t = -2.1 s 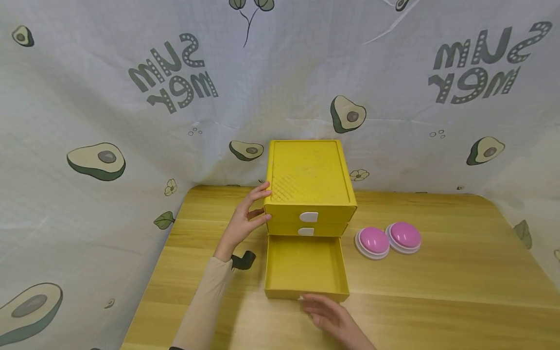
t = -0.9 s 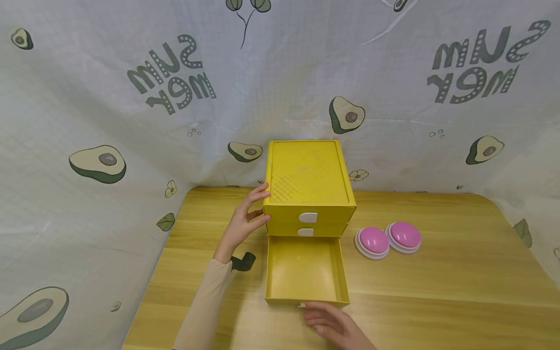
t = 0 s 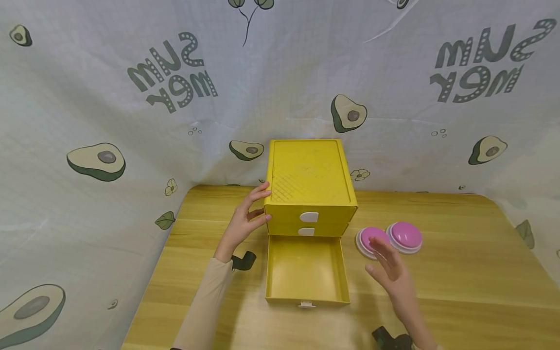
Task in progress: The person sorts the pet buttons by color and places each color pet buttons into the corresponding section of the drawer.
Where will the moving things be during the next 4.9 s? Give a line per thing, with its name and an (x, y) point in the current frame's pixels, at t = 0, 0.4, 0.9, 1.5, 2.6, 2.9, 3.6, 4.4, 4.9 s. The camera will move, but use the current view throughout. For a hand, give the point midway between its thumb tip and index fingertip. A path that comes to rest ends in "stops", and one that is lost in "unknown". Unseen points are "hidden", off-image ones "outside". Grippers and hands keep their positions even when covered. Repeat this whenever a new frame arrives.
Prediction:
pink pet button: (373, 242) (373, 242) (373, 242) (373, 242) (374, 242) (374, 243) (374, 243) (361, 251) (335, 261)
right hand: (382, 255) (391, 246) (393, 240) (391, 239) (387, 238) (386, 239) (390, 240) (377, 250) (348, 258)

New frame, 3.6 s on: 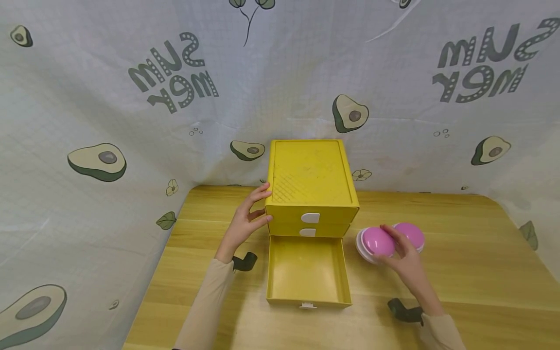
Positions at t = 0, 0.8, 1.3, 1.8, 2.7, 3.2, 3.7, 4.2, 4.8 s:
pink pet button: (375, 244) (363, 252) (337, 262) (304, 269) (288, 276) (288, 282) stops
right hand: (391, 241) (379, 251) (349, 259) (314, 268) (297, 274) (297, 274) (314, 265) (336, 256) (379, 243)

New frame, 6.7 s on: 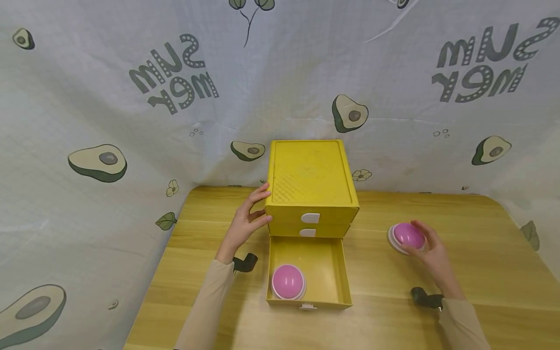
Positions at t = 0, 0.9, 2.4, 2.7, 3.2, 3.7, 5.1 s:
pink pet button: (407, 237) (407, 237) (393, 235) (385, 237) (365, 248) (345, 258) (323, 267)
right hand: (422, 233) (421, 232) (407, 232) (400, 235) (380, 249) (357, 258) (333, 266)

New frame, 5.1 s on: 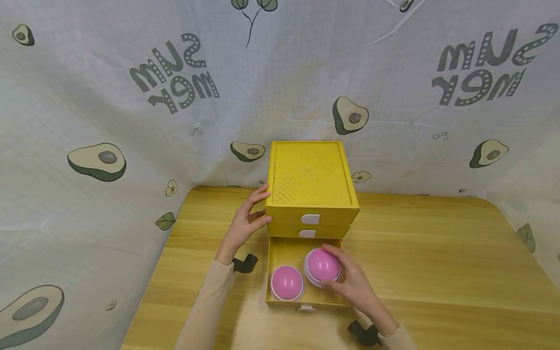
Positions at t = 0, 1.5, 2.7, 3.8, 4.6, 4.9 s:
yellow plastic drawer: (307, 274) (307, 274) (307, 274) (308, 266) (306, 256) (306, 253)
right hand: (332, 267) (345, 280) (320, 326) (321, 308) (316, 284) (315, 275)

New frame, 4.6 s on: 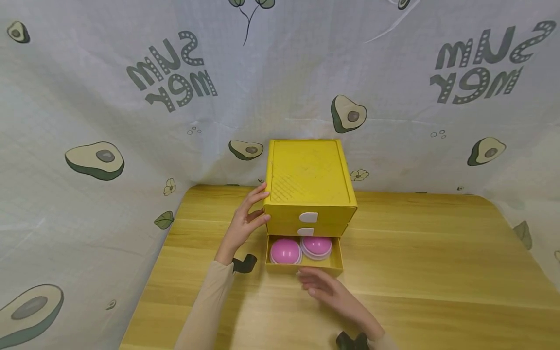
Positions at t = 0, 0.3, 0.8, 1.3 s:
yellow plastic drawer: (304, 255) (304, 251) (303, 246) (303, 242)
right hand: (315, 283) (314, 273) (313, 260) (312, 250)

